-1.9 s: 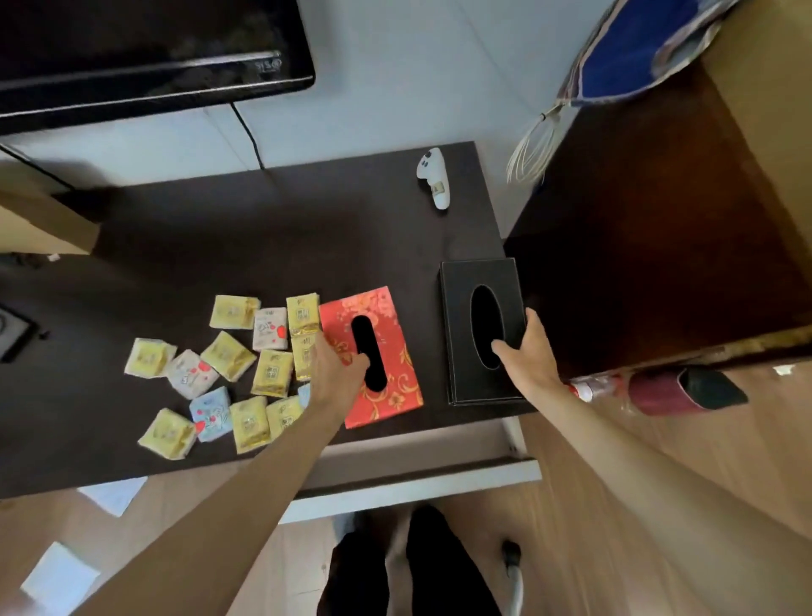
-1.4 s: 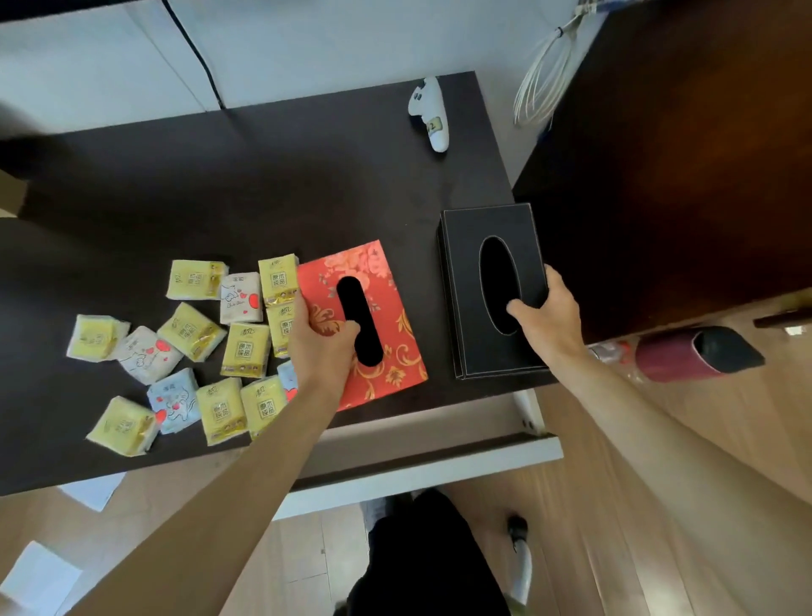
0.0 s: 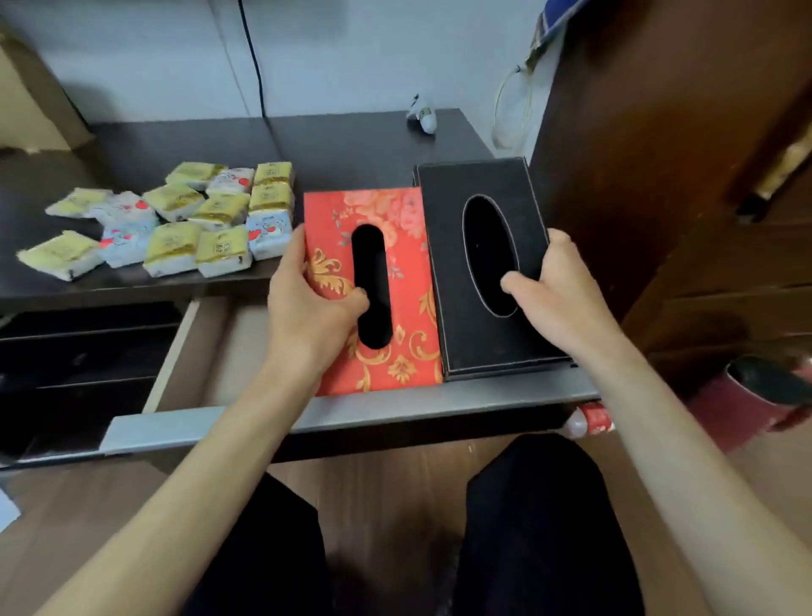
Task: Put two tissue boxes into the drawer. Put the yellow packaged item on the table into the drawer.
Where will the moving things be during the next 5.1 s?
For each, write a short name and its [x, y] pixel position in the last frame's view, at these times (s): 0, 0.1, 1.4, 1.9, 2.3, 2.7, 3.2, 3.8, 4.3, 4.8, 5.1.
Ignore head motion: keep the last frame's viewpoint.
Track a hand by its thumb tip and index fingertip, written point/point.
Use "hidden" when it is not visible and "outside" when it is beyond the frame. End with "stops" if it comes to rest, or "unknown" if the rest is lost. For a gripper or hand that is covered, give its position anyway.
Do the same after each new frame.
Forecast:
red floral tissue box: [372, 288] [376, 311] [382, 429] [380, 436] [396, 435] [397, 428] stops
black leather tissue box: [490, 264] [500, 286] [512, 403] [509, 408] [514, 410] [491, 361] stops
yellow tissue pack: [273, 173] [273, 173] [273, 173] [273, 173] [273, 173] [273, 173] [273, 173] [325, 157] [368, 186] [291, 272] [284, 335]
yellow tissue pack: [270, 197] [270, 197] [270, 197] [270, 197] [270, 197] [270, 197] [270, 197] [270, 197] [289, 185] [213, 280] [223, 354]
left hand: [357, 297]/[341, 235] [362, 325]/[349, 262] [368, 394]/[323, 332] [391, 369]/[391, 356] [405, 368]/[403, 351] [363, 349]/[367, 316] [168, 171]/[181, 171] [262, 176]/[267, 166] [298, 196]/[292, 168] [220, 310]/[230, 248] [233, 376]/[243, 322]
right hand: [502, 278]/[528, 242] [511, 301]/[542, 260] [502, 359]/[522, 316] [492, 351]/[469, 302] [494, 353]/[471, 302] [462, 312]/[435, 299] [285, 166]/[271, 162] [317, 152]/[324, 138] [364, 202]/[361, 166] [283, 305]/[299, 253] [281, 367]/[293, 329]

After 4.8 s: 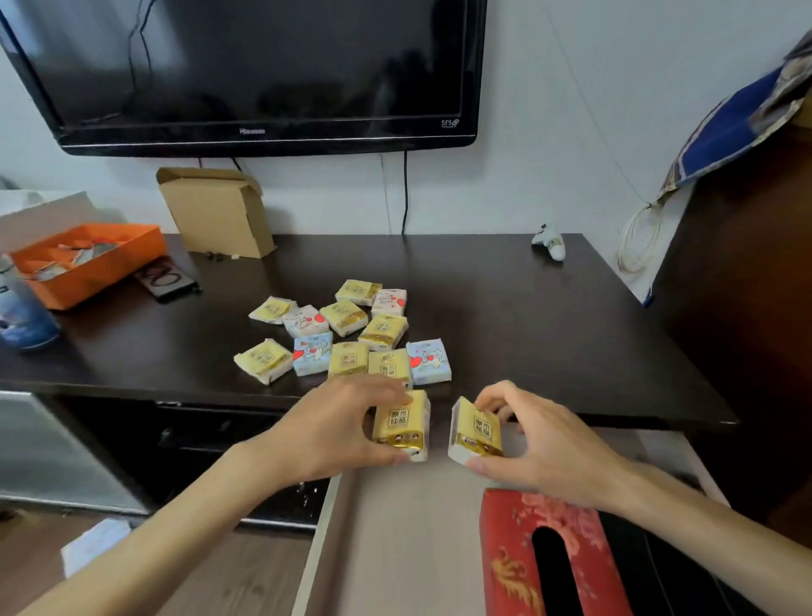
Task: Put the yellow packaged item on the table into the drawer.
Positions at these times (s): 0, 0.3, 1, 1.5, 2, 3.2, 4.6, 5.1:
yellow tissue pack: [475, 432] [445, 478] [433, 492] [440, 505] [441, 493] stops
yellow tissue pack: [402, 425] [386, 486] [400, 489] [397, 494] [402, 487] stops
yellow tissue pack: [383, 331] [383, 331] [383, 331] [383, 331] [381, 333] [405, 300] [444, 572] [451, 562]
yellow tissue pack: [348, 361] [348, 361] [348, 361] [348, 361] [347, 363] [340, 356] [386, 579] [401, 558]
left hand: [408, 457]/[413, 393] [395, 512]/[401, 452] [404, 516]/[412, 459] [412, 499]/[414, 451] [363, 381]/[362, 341] [352, 380]/[344, 323] [397, 570]/[410, 475] [407, 552]/[409, 497]
right hand: [468, 465]/[477, 409] [440, 511]/[450, 470] [442, 525]/[440, 486] [427, 492]/[439, 481] [384, 337]/[391, 324] [393, 323]/[407, 279] [441, 578]/[441, 486] [446, 567]/[456, 502]

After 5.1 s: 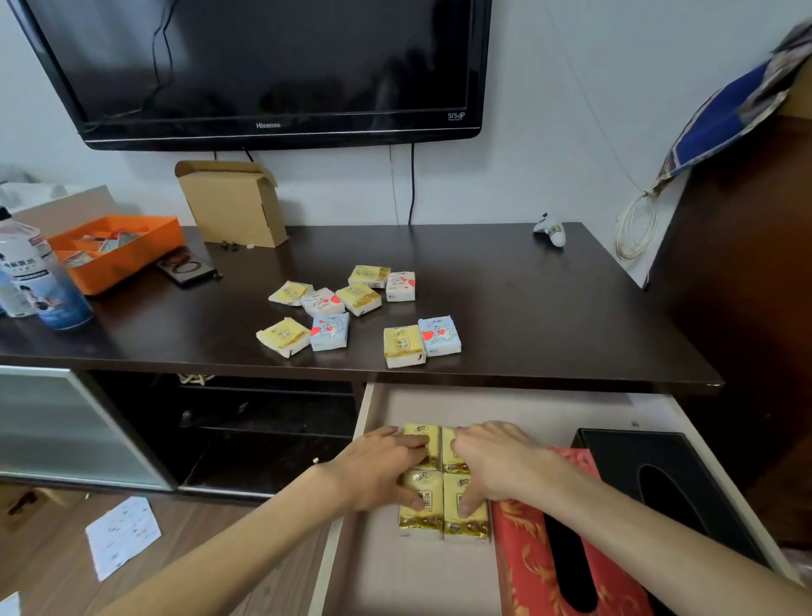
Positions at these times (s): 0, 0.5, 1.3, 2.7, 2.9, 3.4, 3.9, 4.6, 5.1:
yellow tissue pack: [359, 298] [359, 298] [359, 299] [434, 414] [471, 558] [470, 580] [475, 586] [472, 562] [472, 562]
yellow tissue pack: [284, 337] [284, 337] [294, 331] [366, 444] [403, 572] [415, 581] [415, 578] [418, 563] [418, 563]
left hand: [425, 501]/[425, 456] [428, 493]/[437, 447] [312, 330]/[301, 304] [370, 472]/[385, 411] [397, 600]/[415, 539] outside/[429, 550] [425, 578]/[433, 488] [430, 513]/[426, 470] [340, 328]/[339, 311]
right hand: [460, 512]/[468, 459] [456, 506]/[473, 465] [375, 298]/[364, 289] [415, 439]/[415, 390] [449, 592]/[453, 537] [437, 605]/[455, 554] [471, 594]/[460, 491] [430, 495]/[438, 464] [404, 368]/[395, 327]

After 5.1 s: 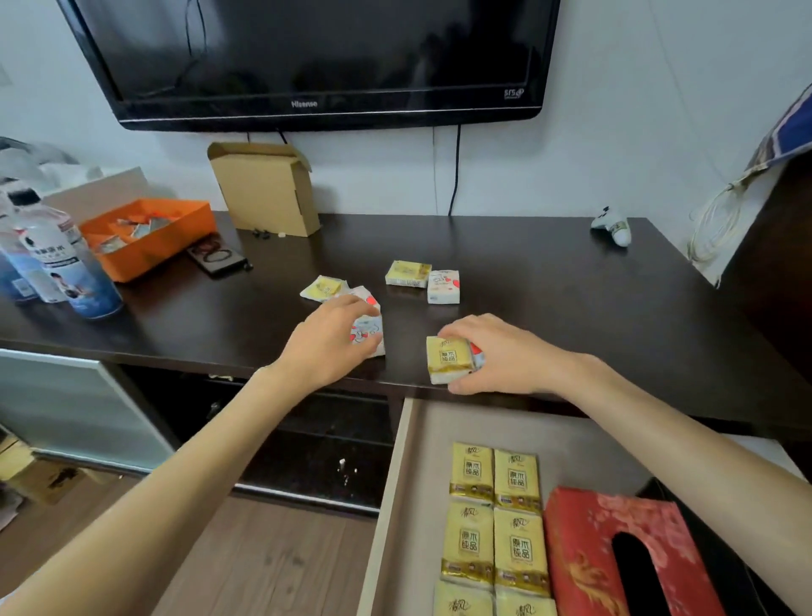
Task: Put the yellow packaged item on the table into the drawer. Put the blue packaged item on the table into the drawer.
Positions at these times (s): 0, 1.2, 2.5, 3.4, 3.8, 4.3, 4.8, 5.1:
yellow tissue pack: [449, 358] [524, 302] [517, 469] stops
yellow tissue pack: [407, 273] [421, 254] [474, 463] stops
blue cartoon tissue pack: [368, 335] [368, 335] [368, 335] [370, 339] [386, 348] [447, 436] [469, 527] [471, 534]
blue cartoon tissue pack: [478, 356] [478, 356] [478, 356] [487, 347] [495, 366] [533, 493] [522, 533] [521, 542]
left hand: [379, 333]/[377, 314] [424, 273]/[412, 245] [472, 495]/[491, 442] [380, 365]/[379, 331] [390, 365]/[394, 351] [459, 476]/[451, 426] [485, 569]/[485, 511] [487, 574]/[490, 518]
right hand: [449, 385]/[439, 335] [509, 328]/[516, 284] [515, 505]/[512, 473] [488, 365]/[476, 322] [487, 390]/[486, 347] [529, 536]/[518, 460] [510, 568]/[500, 488] [509, 573]/[496, 496]

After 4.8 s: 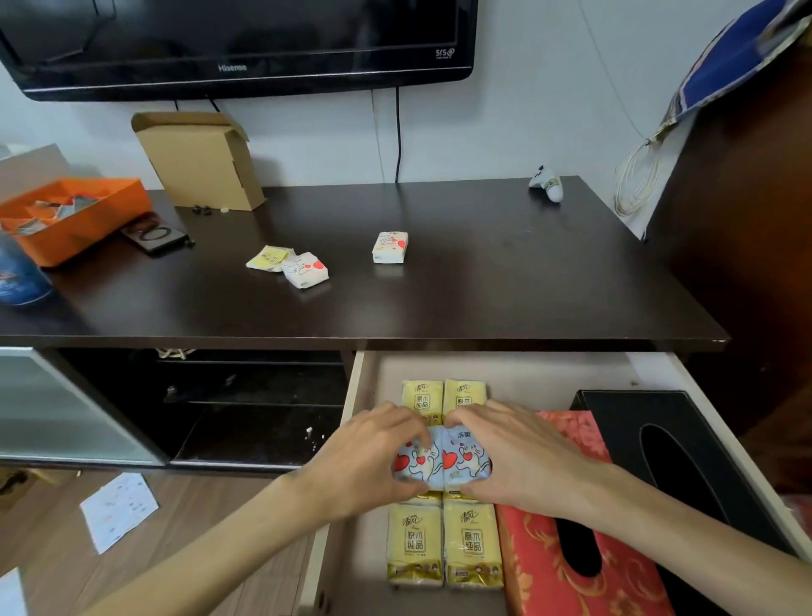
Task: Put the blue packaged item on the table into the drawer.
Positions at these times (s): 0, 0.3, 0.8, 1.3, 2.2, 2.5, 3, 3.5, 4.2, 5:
flat yellow tissue pack: [270, 258] [270, 258] [270, 258] [270, 258] [270, 258] [270, 258] [270, 258] [270, 258] [270, 258] [402, 313]
pale pink cartoon tissue pack: [304, 269] [304, 269] [304, 269] [308, 269] [343, 288] [369, 364] [406, 542] [428, 551] [419, 538] [419, 538]
pale pink cartoon tissue pack: [390, 246] [390, 246] [390, 246] [389, 248] [402, 277] [438, 356] [471, 523] [478, 547] [475, 536] [475, 536]
left hand: [432, 489]/[431, 441] [435, 493]/[437, 448] [406, 417]/[405, 401] [320, 284]/[318, 267] [357, 301]/[351, 269] [383, 386]/[390, 341] [417, 577]/[430, 500] [434, 585]/[451, 506] [319, 290]/[322, 285] [387, 327]/[392, 312]
right hand: [454, 485]/[444, 420] [453, 490]/[441, 429] [441, 401]/[439, 390] [391, 268]/[388, 244] [392, 293]/[394, 246] [429, 382]/[425, 322] [467, 571]/[442, 485] [466, 581]/[463, 510] [415, 321]/[409, 307] [404, 329]/[403, 308]

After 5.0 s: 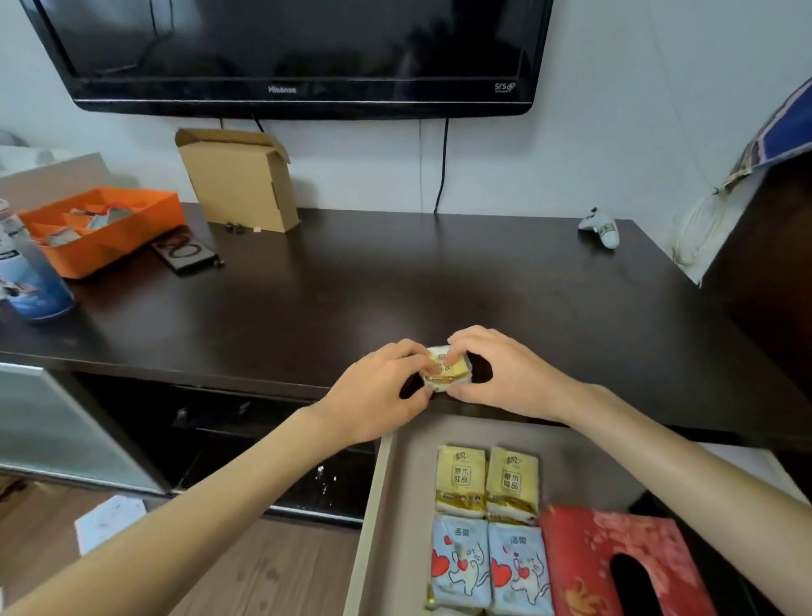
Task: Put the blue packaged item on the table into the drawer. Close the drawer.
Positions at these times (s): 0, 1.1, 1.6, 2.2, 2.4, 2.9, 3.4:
flat yellow tissue pack: [445, 368] [518, 512] [567, 573] [567, 573] hidden hidden hidden
left hand: [429, 386]/[435, 368] outside outside outside [500, 597]/[470, 543] [465, 508]/[459, 469] [436, 549]/[388, 485]
right hand: [448, 390]/[447, 364] [516, 506]/[534, 514] outside outside/[710, 606] [663, 612]/[675, 525] [667, 549]/[674, 489] [704, 563]/[805, 546]

